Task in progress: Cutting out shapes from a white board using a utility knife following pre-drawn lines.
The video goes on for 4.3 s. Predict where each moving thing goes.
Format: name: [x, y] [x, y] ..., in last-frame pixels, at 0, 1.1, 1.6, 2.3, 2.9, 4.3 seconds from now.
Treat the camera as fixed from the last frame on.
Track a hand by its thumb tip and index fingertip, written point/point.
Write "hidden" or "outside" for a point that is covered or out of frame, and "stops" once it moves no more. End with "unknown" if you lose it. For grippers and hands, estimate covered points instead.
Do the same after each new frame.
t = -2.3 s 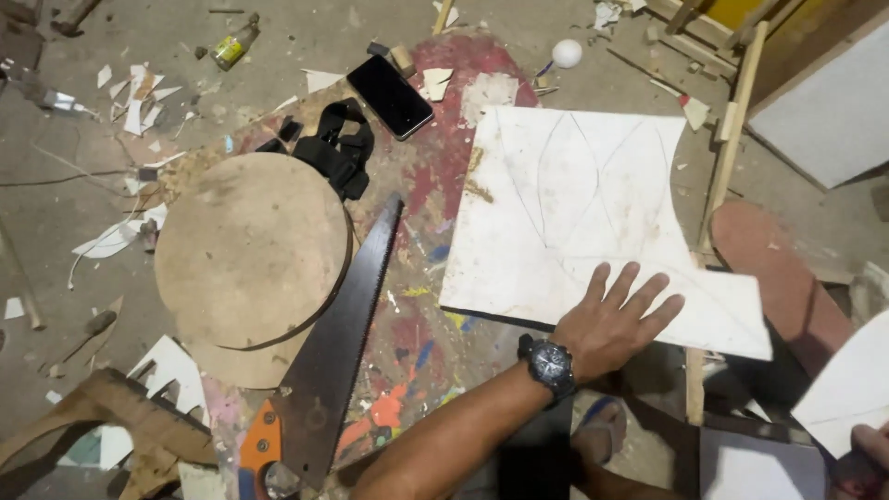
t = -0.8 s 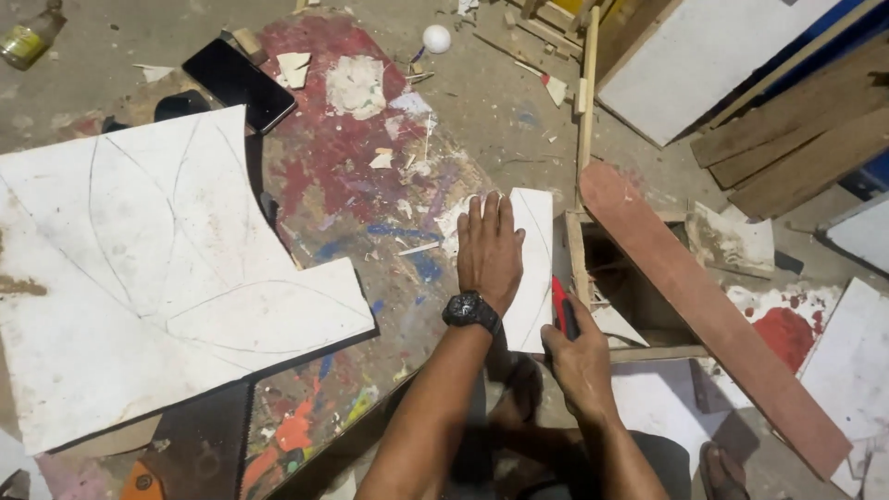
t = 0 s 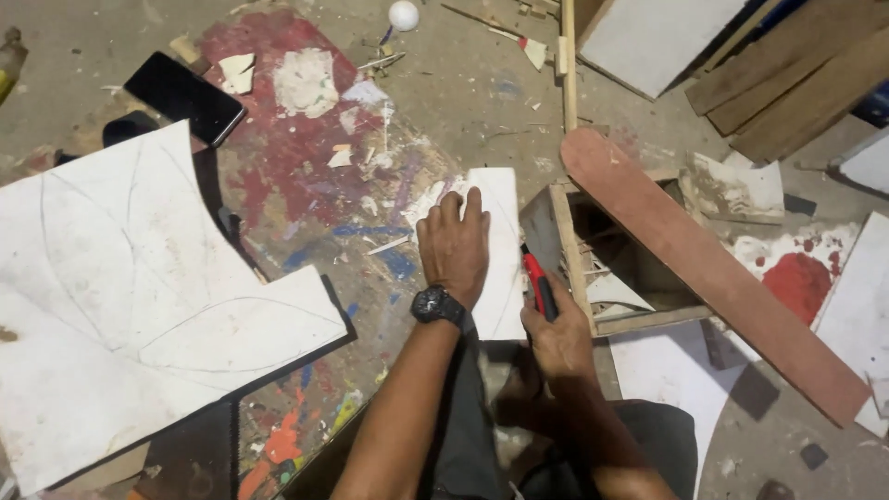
small white board piece: [497, 254] [496, 265] [494, 266] [494, 269] [499, 270] [507, 269]
red-handled narrow saw knife: [533, 267] [529, 273] [586, 276] [528, 258] [534, 259] [536, 261]
left hand: [487, 216]/[474, 189] [474, 210]/[460, 212] [474, 206]/[471, 182] [461, 212]/[469, 201] [480, 201]/[478, 187] [472, 207]/[481, 195]
right hand: [524, 311]/[537, 275] [520, 319]/[538, 281] [586, 336]/[603, 300] [547, 324]/[552, 273] [552, 320]/[559, 276] [551, 317]/[557, 278]

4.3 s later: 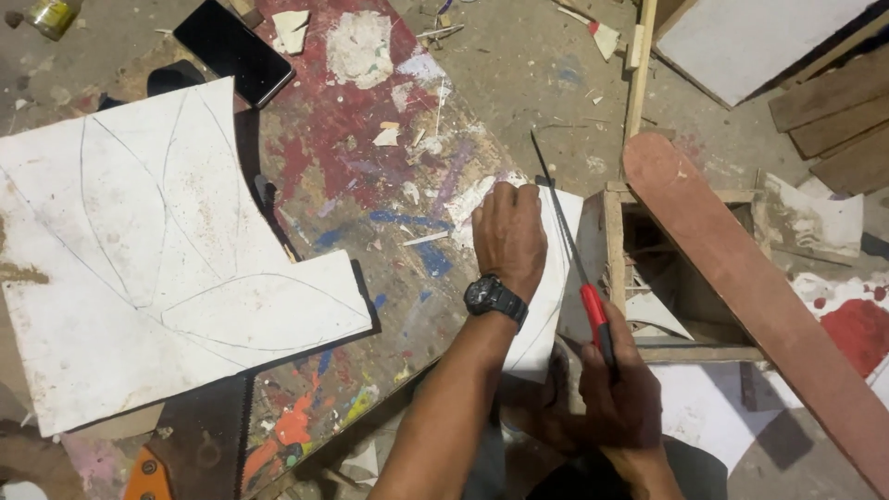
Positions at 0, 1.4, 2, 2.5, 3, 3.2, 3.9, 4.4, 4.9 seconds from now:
red-handled narrow saw knife: [583, 281] [575, 278] [582, 280] [577, 283] [571, 266] [579, 290] [565, 262] [558, 242] [561, 242]
right hand: [593, 347]/[603, 301] [590, 344]/[599, 295] [596, 351]/[607, 304] [590, 358]/[601, 311] [585, 331]/[591, 282] [595, 359]/[598, 312] [569, 320]/[581, 273] [564, 297]/[569, 253] [563, 286]/[574, 241]

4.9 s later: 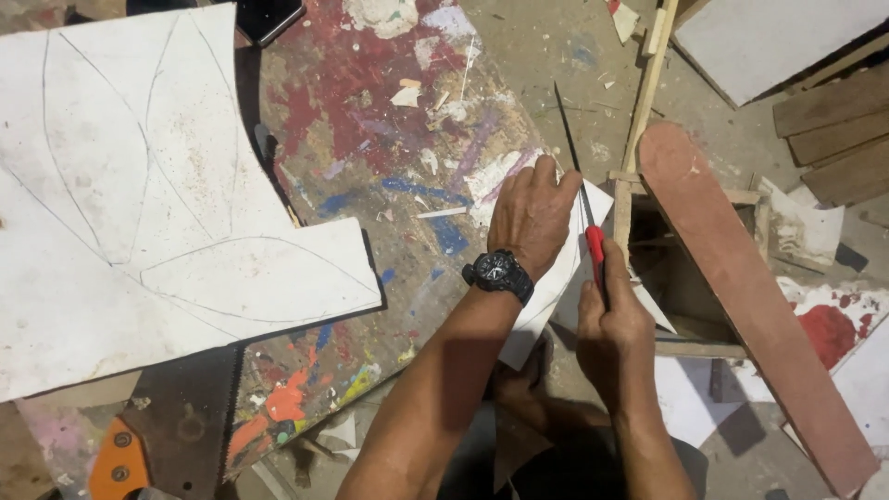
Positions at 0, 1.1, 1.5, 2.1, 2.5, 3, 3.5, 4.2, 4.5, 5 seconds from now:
red-handled narrow saw knife: [592, 226] [589, 213] [652, 196] [605, 282] [609, 278] [596, 290] [594, 257] [596, 234] [591, 223] [595, 218]
left hand: [559, 188]/[566, 190] [555, 185]/[562, 189] [555, 184]/[563, 188] [539, 192]/[565, 176] [536, 192]/[563, 178] [537, 192]/[561, 178] [542, 191]/[566, 176] [549, 189]/[569, 181] [550, 177]/[563, 173] [555, 172]/[561, 167]
right hand: [590, 273]/[606, 227] [588, 270]/[601, 223] [628, 286]/[653, 235] [614, 361]/[627, 310] [613, 357]/[629, 313] [602, 368]/[612, 320] [593, 324]/[600, 268] [595, 306]/[609, 248] [589, 295]/[601, 235] [596, 294]/[600, 235]

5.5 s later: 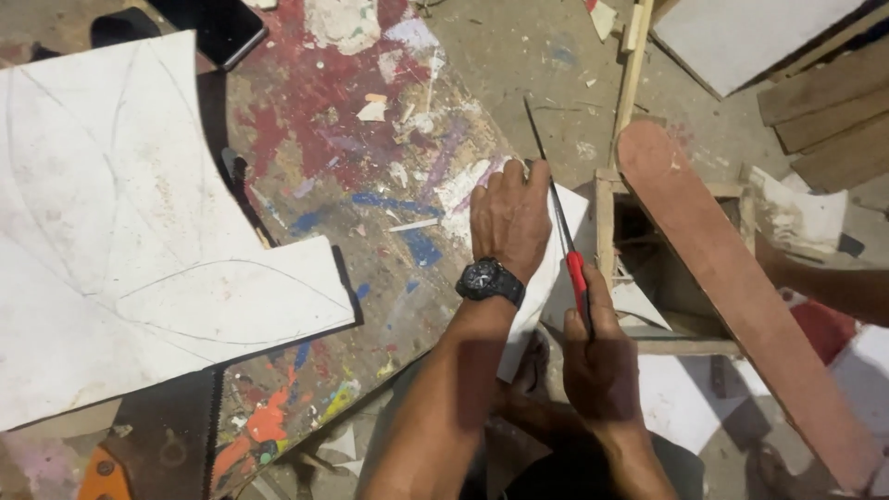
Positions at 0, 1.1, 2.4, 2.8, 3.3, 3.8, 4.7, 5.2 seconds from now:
red-handled narrow saw knife: [571, 250] [595, 302] [591, 315] [578, 260] [573, 246] [601, 280] [578, 288] [577, 271]
right hand: [579, 318]/[588, 265] [601, 382]/[613, 329] [597, 392]/[607, 343] [581, 335]/[593, 279] [578, 304]/[585, 255] [604, 361]/[620, 306] [533, 397]/[589, 306] [579, 336]/[591, 284]

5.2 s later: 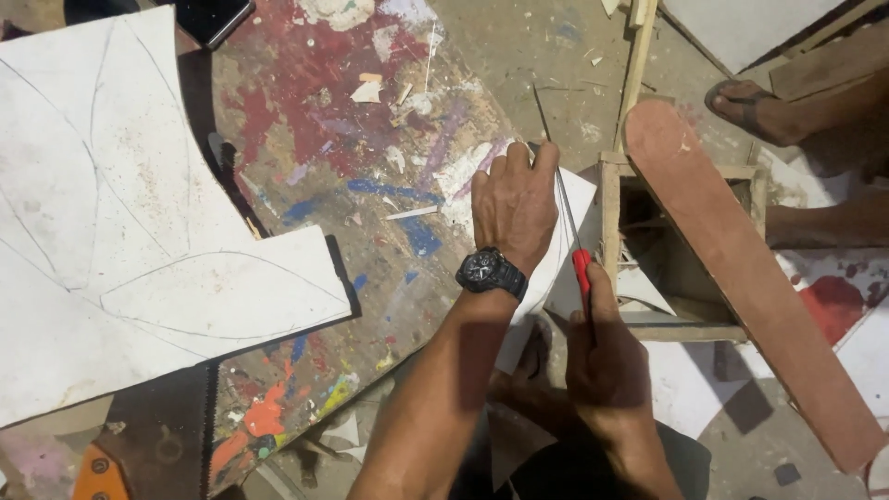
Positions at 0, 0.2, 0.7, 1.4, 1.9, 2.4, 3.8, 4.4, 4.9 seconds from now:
red-handled narrow saw knife: [578, 247] [571, 211] [607, 245] [577, 243] [568, 213] [574, 217] [589, 293] [573, 252] [570, 252]
left hand: [530, 170]/[543, 154] [534, 169]/[546, 165] [527, 168]/[541, 153] [533, 166]/[545, 164] [538, 165]/[547, 167] [535, 167]/[545, 168] [529, 186]/[541, 175] [534, 195]/[547, 180] [535, 192]/[546, 181]
right hand: [580, 315]/[592, 261] [572, 277]/[576, 223] [613, 324]/[626, 264] [576, 305]/[581, 247] [570, 264]/[573, 214] [576, 264]/[589, 212] [598, 373]/[611, 317] [576, 321]/[581, 262] [575, 325]/[579, 268]

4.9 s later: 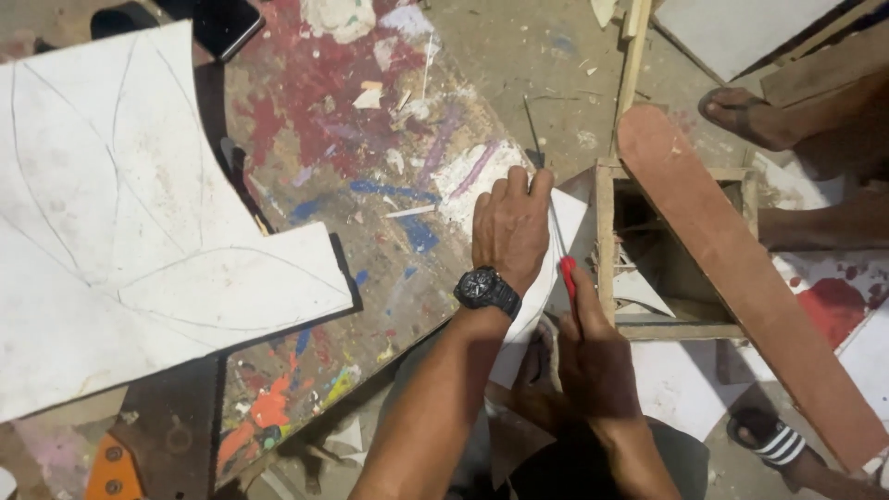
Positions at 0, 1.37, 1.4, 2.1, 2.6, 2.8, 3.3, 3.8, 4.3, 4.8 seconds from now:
red-handled narrow saw knife: [565, 256] [564, 250] [565, 254] [584, 304] [567, 266] [587, 313] [582, 309] [573, 277] [563, 245] [583, 306]
right hand: [571, 326]/[575, 270] [571, 312]/[573, 258] [571, 317]/[574, 262] [594, 379]/[599, 319] [576, 337]/[577, 278] [593, 383]/[596, 324] [590, 379]/[592, 315] [577, 350]/[583, 292] [565, 314]/[576, 259] [594, 371]/[600, 318]

